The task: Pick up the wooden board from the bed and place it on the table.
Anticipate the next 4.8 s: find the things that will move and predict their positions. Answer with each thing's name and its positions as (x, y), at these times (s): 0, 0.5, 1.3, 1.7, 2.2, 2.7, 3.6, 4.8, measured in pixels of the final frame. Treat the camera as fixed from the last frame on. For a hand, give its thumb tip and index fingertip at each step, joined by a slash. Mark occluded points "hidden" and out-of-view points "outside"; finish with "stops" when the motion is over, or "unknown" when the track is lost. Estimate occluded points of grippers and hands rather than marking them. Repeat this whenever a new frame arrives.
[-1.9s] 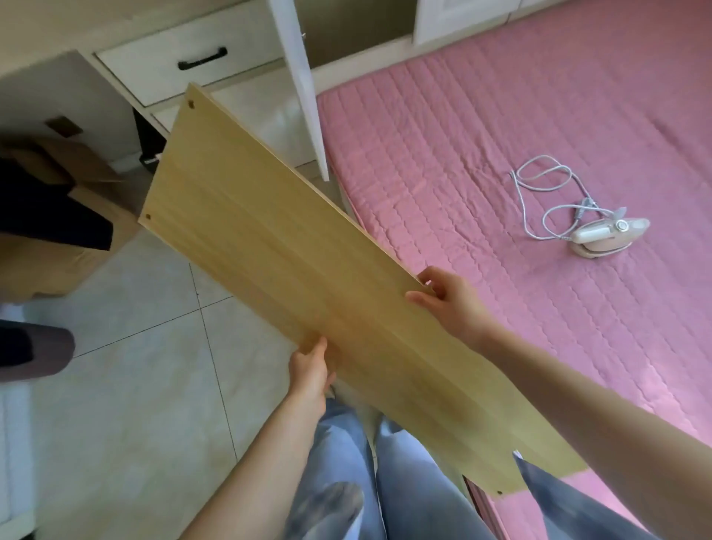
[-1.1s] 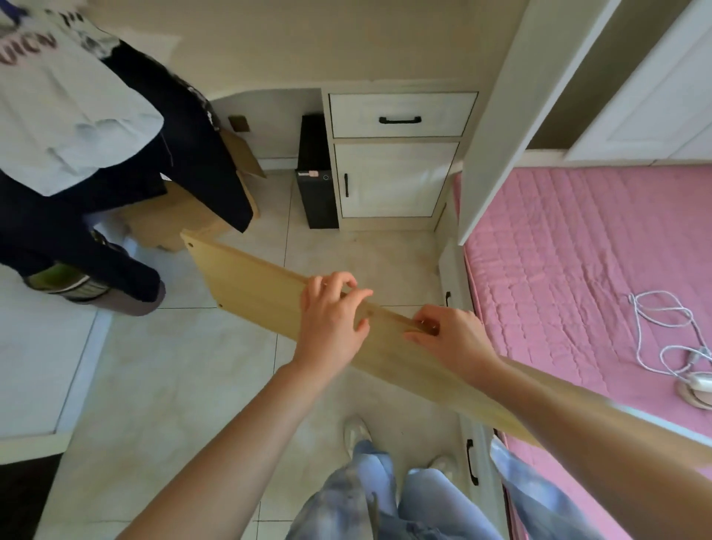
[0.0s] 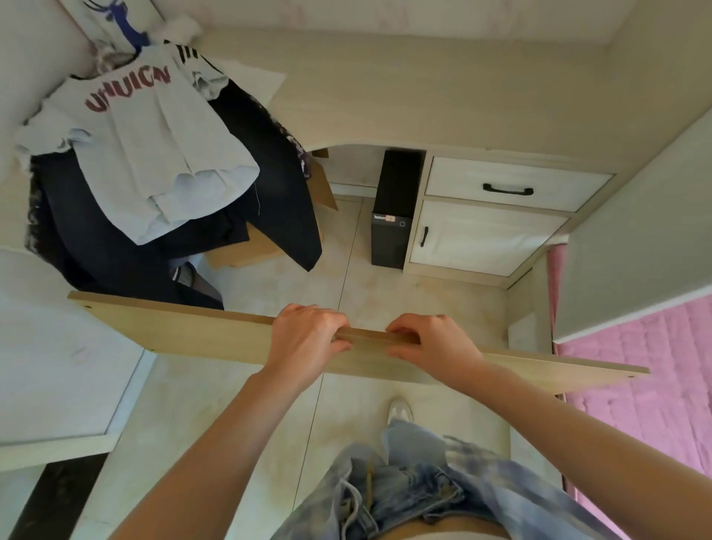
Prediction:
long wooden board: (358, 352) (329, 246) (360, 109) (416, 64) (447, 45) (426, 35) (423, 88) (425, 100)
left hand: (356, 343)/(344, 333) (323, 227)/(316, 219) (360, 86)/(352, 79) (417, 30)/(414, 31) (435, 7)/(431, 11) outside/(414, 9) (404, 87)/(400, 73) (401, 94)/(397, 86)
right hand: (391, 349)/(387, 335) (385, 227)/(377, 225) (425, 93)/(419, 90) (476, 43)/(468, 46) (488, 14)/(479, 20) outside/(455, 11) (440, 47)/(449, 53) (441, 91)/(444, 84)

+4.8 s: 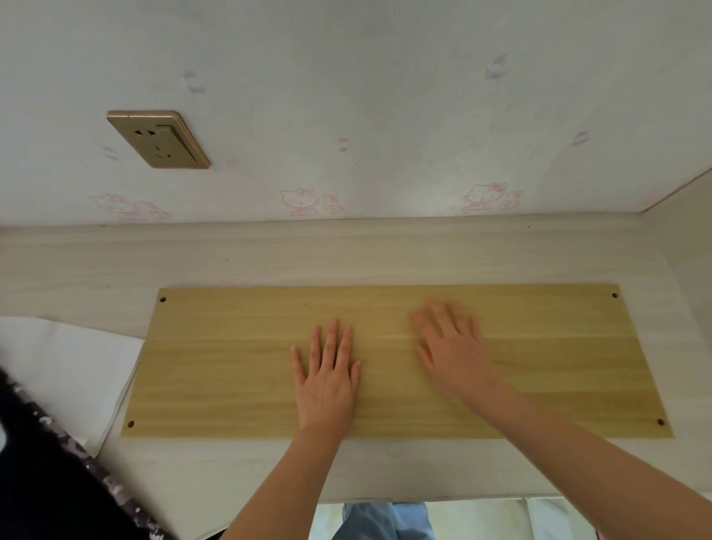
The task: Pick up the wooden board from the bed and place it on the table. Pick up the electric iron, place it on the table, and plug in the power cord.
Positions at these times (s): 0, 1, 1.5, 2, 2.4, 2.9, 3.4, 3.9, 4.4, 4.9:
long wooden board: (393, 360) (410, 346) (413, 337) (413, 337) (413, 337) (413, 337) (413, 337) (413, 337) (413, 337) hidden
left hand: (353, 362)/(343, 330) (352, 356)/(334, 320) (355, 348)/(336, 313) (356, 356)/(337, 321) (389, 410)/(376, 382) outside/(426, 520) outside outside outside outside
right hand: (418, 350)/(418, 320) (468, 360)/(481, 320) (473, 341)/(487, 302) (470, 354)/(482, 315) (492, 422)/(498, 374) outside/(501, 533) outside outside unknown

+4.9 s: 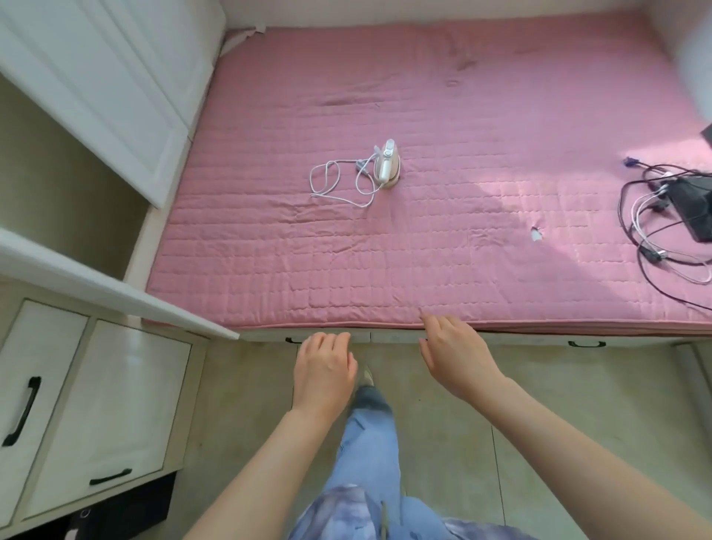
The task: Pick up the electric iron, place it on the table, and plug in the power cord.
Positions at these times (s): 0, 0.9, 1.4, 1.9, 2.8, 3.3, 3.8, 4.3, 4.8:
white power cord with plug: (344, 181) (344, 181) (344, 181) (344, 181) (329, 172) (331, 180) (335, 184) (344, 193) (343, 182)
left hand: (347, 361)/(346, 347) (343, 209)/(340, 210) (327, 199)/(325, 200) (331, 197)/(325, 202) (315, 164)/(322, 173) (340, 167)/(337, 173) (332, 182)/(338, 183) (351, 199)/(346, 199) (353, 180)/(353, 184)
right hand: (429, 348)/(432, 337) (401, 187)/(403, 187) (376, 183)/(378, 185) (358, 170)/(367, 174) (344, 182)/(329, 172) (355, 200)/(335, 199) (360, 210)/(364, 207) (372, 191)/(370, 194) (394, 168)/(393, 172)

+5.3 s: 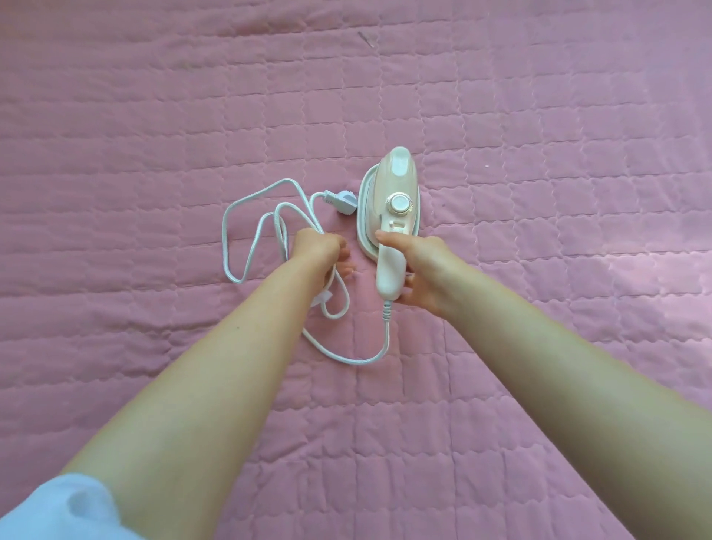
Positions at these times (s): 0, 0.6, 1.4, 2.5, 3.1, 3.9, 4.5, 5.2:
small cream electric iron: (396, 209) (417, 209) (434, 337) hidden hidden hidden hidden hidden
oval white iron rest tray: (370, 214) (379, 218) (372, 317) hidden hidden hidden hidden hidden
white power cord with plug: (300, 245) (316, 238) (319, 349) hidden hidden hidden hidden hidden
left hand: (342, 246)/(346, 246) (377, 224)/(373, 228) (370, 350)/(366, 346) unknown
right hand: (372, 237)/(378, 244) (394, 236)/(408, 250) (451, 423)/(460, 438) unknown

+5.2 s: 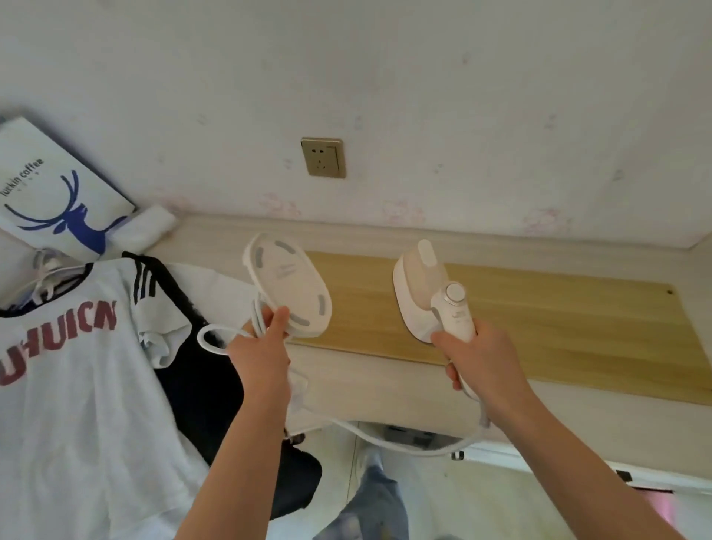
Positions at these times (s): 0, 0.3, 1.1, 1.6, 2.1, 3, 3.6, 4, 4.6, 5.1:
small cream electric iron: (436, 297) (406, 266) (427, 253) (433, 268) (420, 278) (405, 295) (404, 297) (403, 304) stops
oval white iron rest tray: (288, 285) (290, 257) (363, 277) (398, 300) (395, 302) (389, 305) stops
white power cord with plug: (247, 340) (252, 294) (315, 290) (333, 296) (335, 294) (333, 295) (327, 292) (312, 288) (311, 290) (321, 294)
left hand: (285, 308)/(280, 311) (283, 273)/(281, 281) (348, 292)/(346, 290) (381, 307)/(380, 307) (380, 303)/(376, 305) (382, 308)/(382, 309) (363, 296)/(364, 298) (328, 288)/(332, 278) (327, 288)/(333, 279) (308, 299)/(317, 301)
right hand: (436, 337)/(441, 341) (401, 299)/(407, 306) (425, 282)/(432, 285) (430, 294)/(437, 299) (415, 302)/(423, 307) (390, 314)/(400, 321) (387, 317)/(395, 324) (385, 275)/(386, 263) (341, 271)/(351, 288) (355, 246)/(348, 251)

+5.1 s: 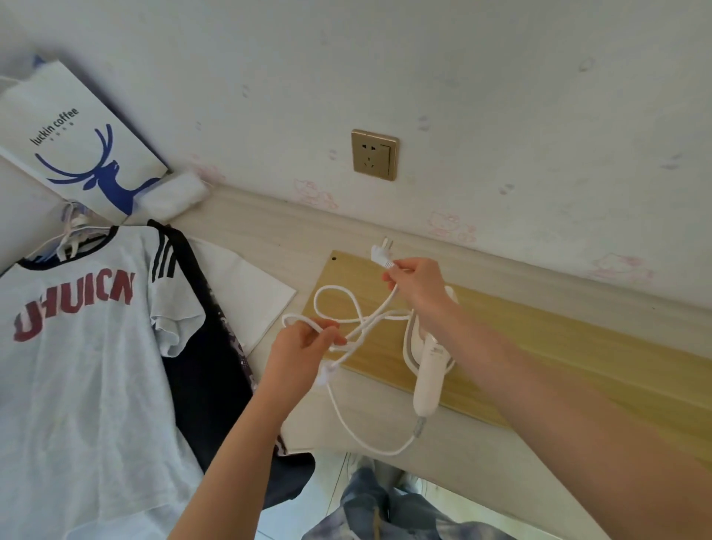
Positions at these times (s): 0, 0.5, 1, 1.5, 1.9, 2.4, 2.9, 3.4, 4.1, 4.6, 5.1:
white power cord with plug: (347, 321) (335, 302) (321, 290) (318, 284) (325, 285) (340, 282) (359, 283) (361, 276) stops
left hand: (331, 328)/(341, 331) (287, 321)/(290, 322) (264, 273)/(253, 301) (313, 182)/(321, 173) (328, 171)/(333, 170) (351, 171)/(350, 172) (360, 182)/(358, 168) (359, 181)/(358, 167) (357, 174)/(360, 162) (357, 169)/(360, 160) (354, 179)/(356, 168)
right hand: (394, 269)/(384, 272) (390, 198)/(383, 186) (356, 184)/(351, 172) (341, 204)/(332, 198) (342, 197)/(348, 192) (358, 184)/(362, 186) (367, 191)/(369, 191) (367, 187)/(370, 185) (366, 178)/(368, 183) (366, 175)/(369, 182) (374, 179)/(384, 183)

